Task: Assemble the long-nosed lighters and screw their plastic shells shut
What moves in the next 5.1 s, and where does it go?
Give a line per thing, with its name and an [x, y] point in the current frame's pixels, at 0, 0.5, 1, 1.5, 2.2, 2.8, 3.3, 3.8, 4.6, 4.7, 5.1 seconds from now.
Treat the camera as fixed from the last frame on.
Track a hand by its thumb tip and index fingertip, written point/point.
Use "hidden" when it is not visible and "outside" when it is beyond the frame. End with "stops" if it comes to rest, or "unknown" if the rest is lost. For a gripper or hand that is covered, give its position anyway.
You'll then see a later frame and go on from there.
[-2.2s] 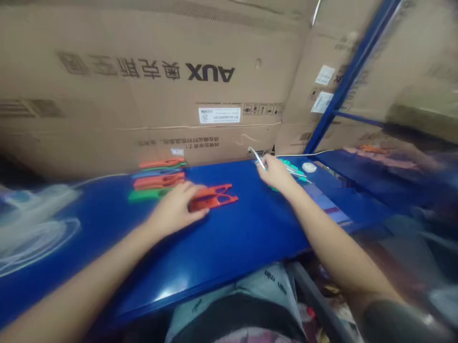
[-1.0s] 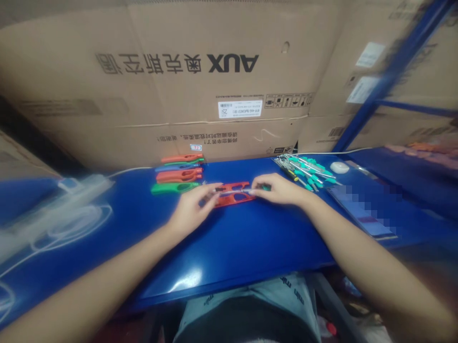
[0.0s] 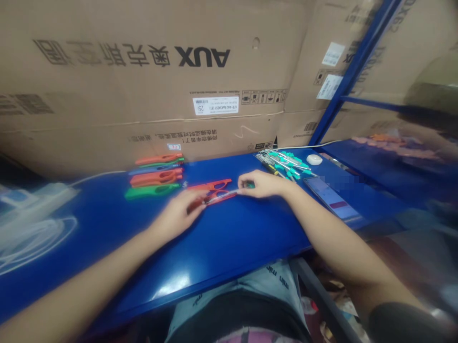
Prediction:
metal lighter nozzle tube with teal fitting: [238, 191] [235, 187] [236, 189] [235, 193] [238, 196] [237, 192] [238, 195] [239, 196] [239, 200] [239, 199] hidden
right hand: [239, 194]/[241, 192] [235, 191]/[238, 189] [235, 193]/[238, 190] [234, 195]/[237, 194] [237, 202]/[237, 196] [238, 193]/[235, 193] [238, 194]/[235, 197] [240, 195]/[237, 199] [243, 197]/[246, 205] [241, 198]/[247, 205] [235, 200]/[235, 204]

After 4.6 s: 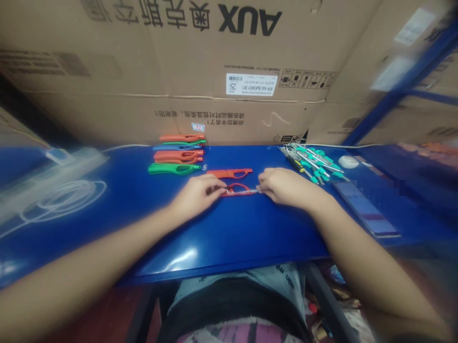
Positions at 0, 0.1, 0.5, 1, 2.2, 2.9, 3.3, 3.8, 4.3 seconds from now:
right hand: [264, 190]/[265, 198] [262, 190]/[266, 198] [254, 190]/[254, 195] [247, 188]/[245, 190] [240, 199]/[236, 195] [238, 192]/[239, 190] [233, 198]/[231, 198] [234, 198]/[230, 190] [244, 194]/[234, 192]

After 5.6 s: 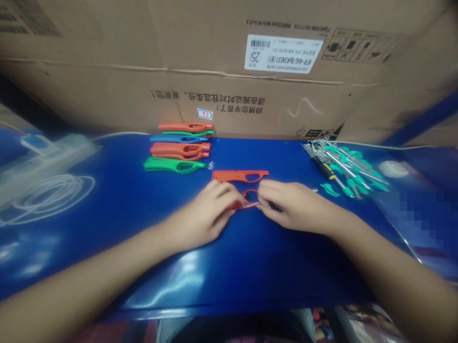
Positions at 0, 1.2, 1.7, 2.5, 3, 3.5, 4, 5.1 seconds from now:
right hand: [262, 206]/[267, 209] [258, 205]/[259, 206] [256, 204]/[258, 206] [260, 210]/[255, 209] [259, 212]/[251, 211] [265, 209]/[260, 210] [270, 206]/[268, 209] [274, 207]/[269, 214]

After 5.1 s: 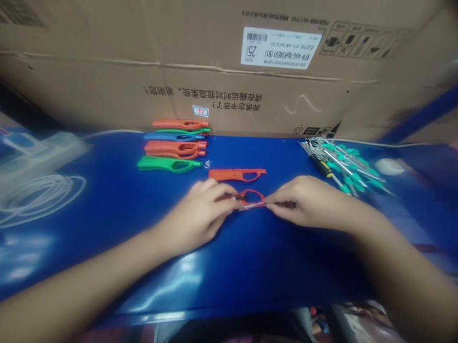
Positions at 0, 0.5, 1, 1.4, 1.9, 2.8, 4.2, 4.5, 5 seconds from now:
metal lighter nozzle tube with teal fitting: [275, 202] [276, 200] [290, 201] stops
small teal plastic trigger: hidden hidden hidden hidden hidden [263, 191] [264, 181] [262, 179] [261, 178]
left hand: [232, 208]/[244, 209] [231, 209]/[245, 208] [230, 209]/[248, 207] [231, 209]/[248, 208] [230, 209]/[248, 209] [232, 210]/[242, 213] [232, 206]/[240, 203] [237, 215]/[240, 213] [237, 226]/[246, 224]
right hand: [272, 206]/[266, 213] [271, 202]/[269, 210] [339, 158]/[338, 159] [347, 165]/[340, 164] [337, 169]/[329, 163] [278, 184]/[271, 186] [276, 184]/[269, 183] [271, 187]/[267, 185] [264, 182]/[265, 183]

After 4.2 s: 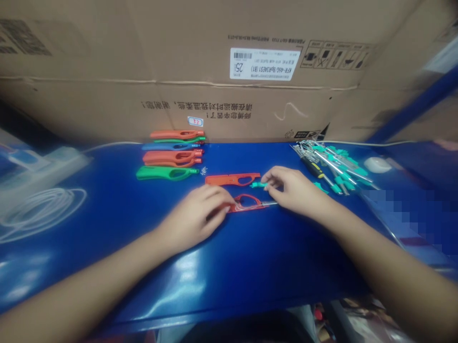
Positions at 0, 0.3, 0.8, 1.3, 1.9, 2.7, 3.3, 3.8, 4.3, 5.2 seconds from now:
red lighter shell half with inner parts: [237, 204] [238, 204] [238, 203] [237, 203] [239, 204] [236, 207] [235, 208] [232, 207] [231, 207] [229, 209]
small teal plastic trigger: [258, 185] [257, 183] [255, 182] [260, 180] [249, 193] [243, 205] [244, 205] [243, 204] [242, 203] [239, 205]
left hand: [228, 210]/[236, 207] [233, 218]/[236, 217] [233, 229]/[241, 227] [234, 213]/[243, 209] [233, 212]/[237, 213] [230, 220]/[236, 220] [235, 218]/[236, 219] [233, 212]/[237, 201] [234, 214]/[235, 204] [232, 213]/[234, 205]
right hand: [270, 187]/[263, 186] [266, 190]/[262, 188] [259, 185]/[260, 186] [263, 181]/[267, 173] [260, 196]/[260, 200] [255, 209]/[257, 211] [256, 208]/[257, 210] [254, 207]/[256, 208] [253, 204]/[254, 207] [252, 207]/[252, 212]

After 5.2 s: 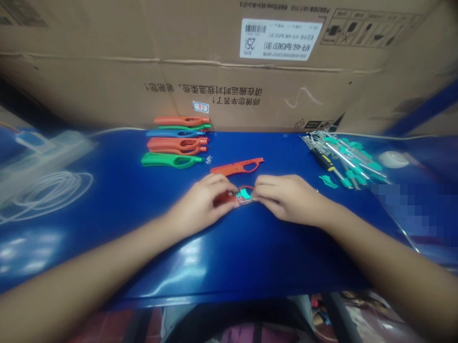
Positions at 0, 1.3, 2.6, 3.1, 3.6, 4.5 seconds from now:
red lighter shell half with inner parts: [233, 198] [238, 198] [237, 198] [240, 197] [241, 197] [243, 194]
left hand: [237, 202]/[239, 195] [239, 204]/[249, 193] [238, 204]/[245, 193] [237, 206]/[244, 203] [239, 205]/[246, 203] [236, 204]/[248, 200]

